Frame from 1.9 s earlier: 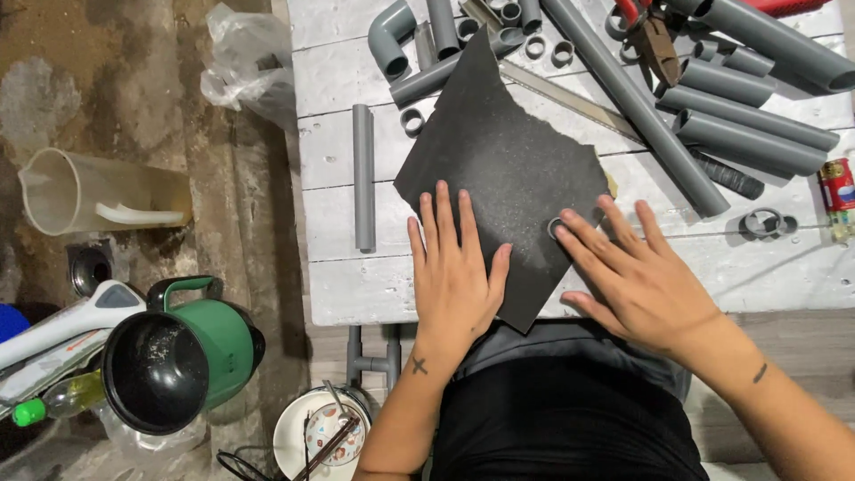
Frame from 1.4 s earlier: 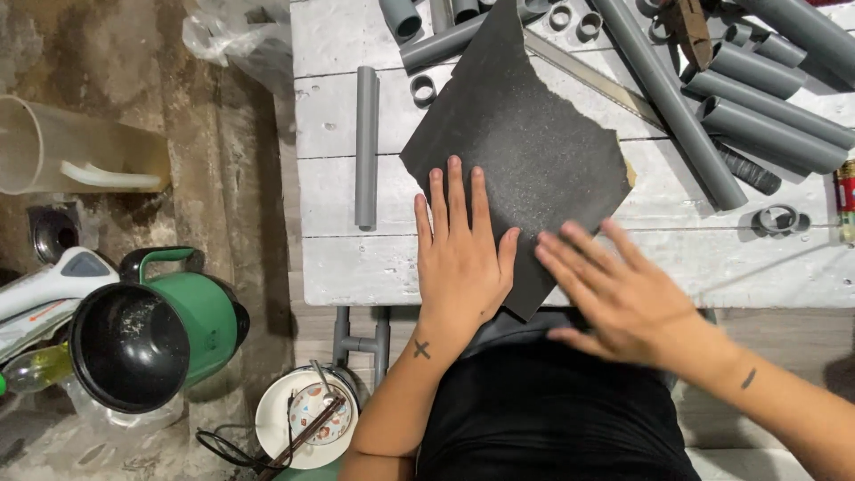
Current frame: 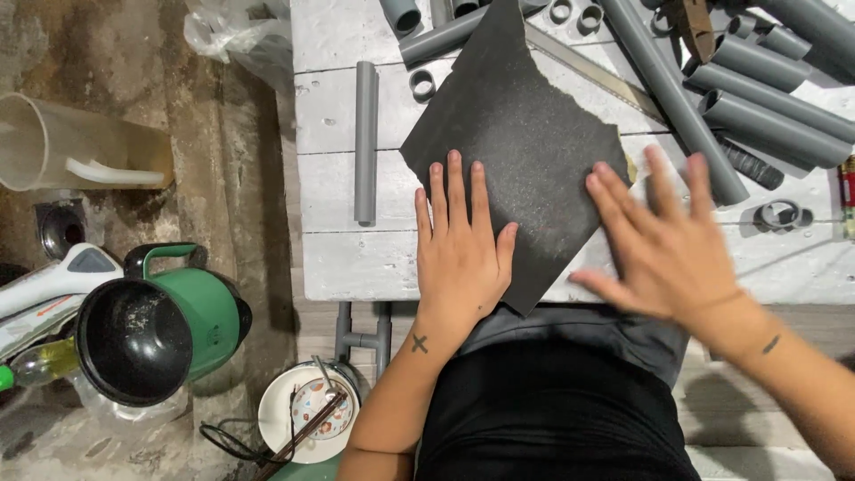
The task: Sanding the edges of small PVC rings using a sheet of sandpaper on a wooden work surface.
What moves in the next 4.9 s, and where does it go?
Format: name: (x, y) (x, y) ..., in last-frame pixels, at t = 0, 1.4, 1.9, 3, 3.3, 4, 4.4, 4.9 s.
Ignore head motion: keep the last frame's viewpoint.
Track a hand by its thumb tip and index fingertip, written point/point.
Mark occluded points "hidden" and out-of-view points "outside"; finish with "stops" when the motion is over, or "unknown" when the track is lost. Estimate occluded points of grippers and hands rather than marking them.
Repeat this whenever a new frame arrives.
small gray PVC ring: hidden hidden hidden (559, 176) (578, 192) hidden hidden hidden
torn black sandpaper sheet: (514, 152) (512, 145) (508, 149) (499, 152) (507, 147) (514, 185) (521, 197) (504, 208)
left hand: (513, 227)/(475, 166) (504, 225)/(467, 161) (506, 225)/(469, 163) (506, 225)/(468, 164) (500, 223)/(464, 163) (492, 216)/(458, 163) (501, 220)/(464, 165) (498, 223)/(458, 166)
right hand: (569, 277)/(592, 168) (545, 268)/(553, 169) (536, 265)/(537, 161) (574, 231)/(559, 177) (584, 261)/(575, 195) (556, 231)/(554, 178) (534, 228)/(534, 170) (566, 254)/(563, 194)

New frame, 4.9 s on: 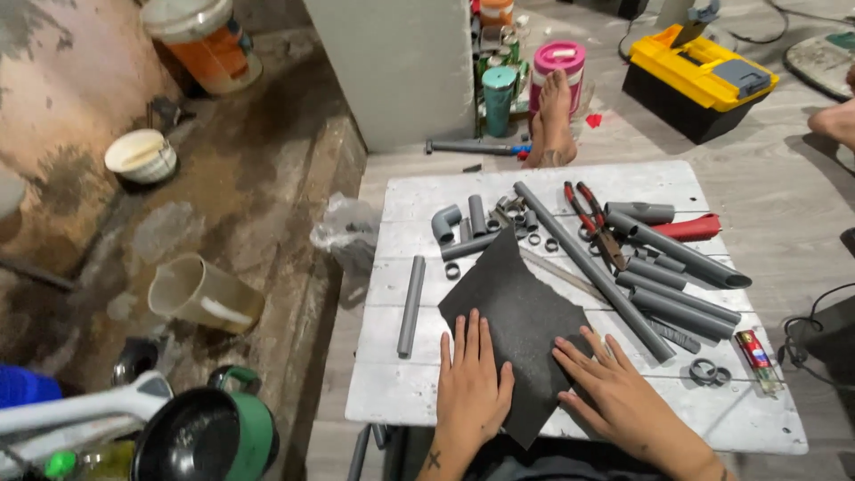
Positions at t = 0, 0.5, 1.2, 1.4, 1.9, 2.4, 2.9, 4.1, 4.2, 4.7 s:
small gray PVC ring: hidden hidden hidden hidden hidden (555, 337) (568, 348) (570, 357) (570, 354) (578, 342)
torn black sandpaper sheet: (513, 322) (507, 308) (521, 320) (506, 321) (535, 299) stops
left hand: (508, 368)/(481, 323) (508, 367)/(483, 321) (507, 369)/(483, 327) (497, 376)/(477, 332) (528, 359)/(528, 363) (543, 348)/(539, 327) (555, 359)/(557, 353) (566, 382)/(557, 354) (576, 405)/(560, 354) (524, 364)/(520, 356)
right hand: (560, 399)/(554, 351) (552, 436)/(556, 368) (559, 371)/(548, 352) (555, 372)/(542, 351) (540, 368)/(537, 352) (560, 357)/(559, 356) (572, 361)/(572, 364) (572, 393)/(577, 381) (571, 390)/(577, 378) (576, 374)/(578, 364)

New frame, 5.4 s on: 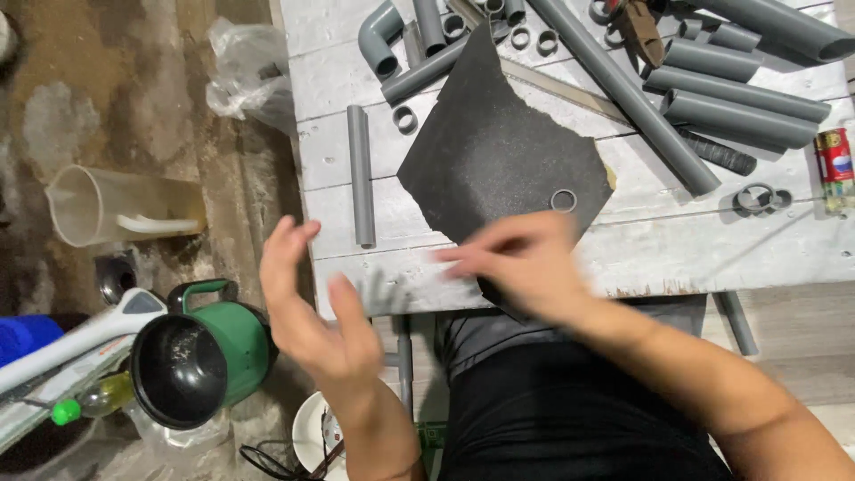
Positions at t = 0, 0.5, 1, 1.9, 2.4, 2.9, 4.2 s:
small gray PVC ring: (564, 200) (564, 200) (559, 201) (556, 203) (541, 214) (530, 205) hidden
torn black sandpaper sheet: (501, 167) (501, 167) (495, 172) (488, 175) (490, 174) (492, 189) (485, 182)
left hand: (334, 269)/(299, 230) (411, 274)/(380, 219) (526, 263)/(470, 208) (519, 258)/(458, 213) (518, 257)/(459, 211) (522, 263)/(464, 219) (516, 257)/(458, 207)
right hand: (446, 267)/(451, 261) (501, 276)/(393, 256) (558, 272)/(558, 202) (576, 249)/(561, 212) (567, 275)/(538, 222) (549, 250)/(524, 207) (522, 275)/(533, 192)

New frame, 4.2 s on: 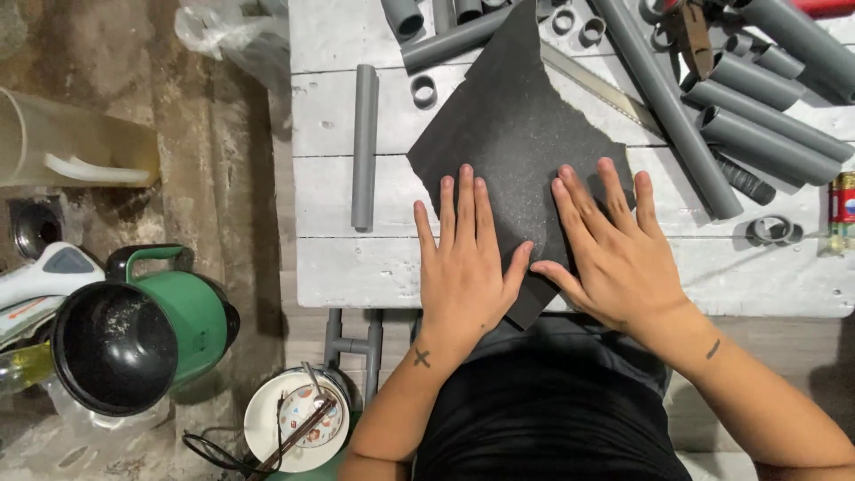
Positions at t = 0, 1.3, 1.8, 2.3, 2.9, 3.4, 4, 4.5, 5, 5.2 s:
right hand: (534, 265)/(561, 178) (513, 247)/(531, 172) (523, 229)/(545, 160) (532, 230)/(567, 155) (533, 276)/(567, 201) (523, 280)/(554, 208) (495, 272)/(516, 193) (508, 255)/(527, 177) (502, 255)/(518, 174) (546, 258)/(573, 182)

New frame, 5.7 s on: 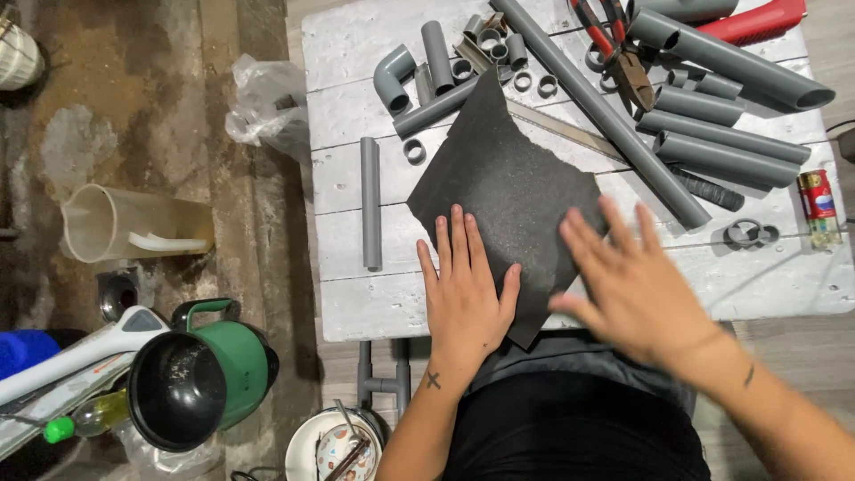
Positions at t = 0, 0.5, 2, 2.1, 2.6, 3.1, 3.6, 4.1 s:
left hand: (516, 268)/(467, 219) (516, 266)/(467, 218) (517, 266)/(470, 218) (517, 266)/(471, 218) (515, 268)/(478, 211) (498, 257)/(473, 206) stops
right hand: (549, 304)/(566, 222) (550, 303)/(569, 224) (547, 277)/(566, 203) (550, 316)/(566, 234) (570, 308)/(576, 224) (524, 282)/(538, 203) (516, 258)/(526, 182) (498, 266)/(509, 195)

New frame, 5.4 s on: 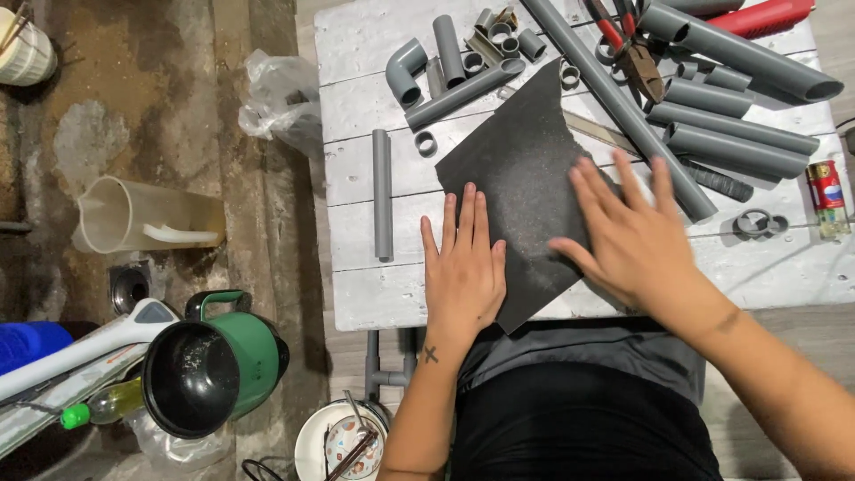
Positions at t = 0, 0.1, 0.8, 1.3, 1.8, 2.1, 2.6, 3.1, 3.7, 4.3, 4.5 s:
right hand: (552, 243)/(580, 168) (575, 274)/(599, 197) (549, 278)/(565, 202) (552, 245)/(569, 176) (531, 242)/(545, 175) (541, 321)/(558, 243) (565, 304)/(585, 231) (554, 271)/(581, 200) (552, 308)/(584, 236) (548, 257)/(573, 188) (575, 244)/(585, 192)

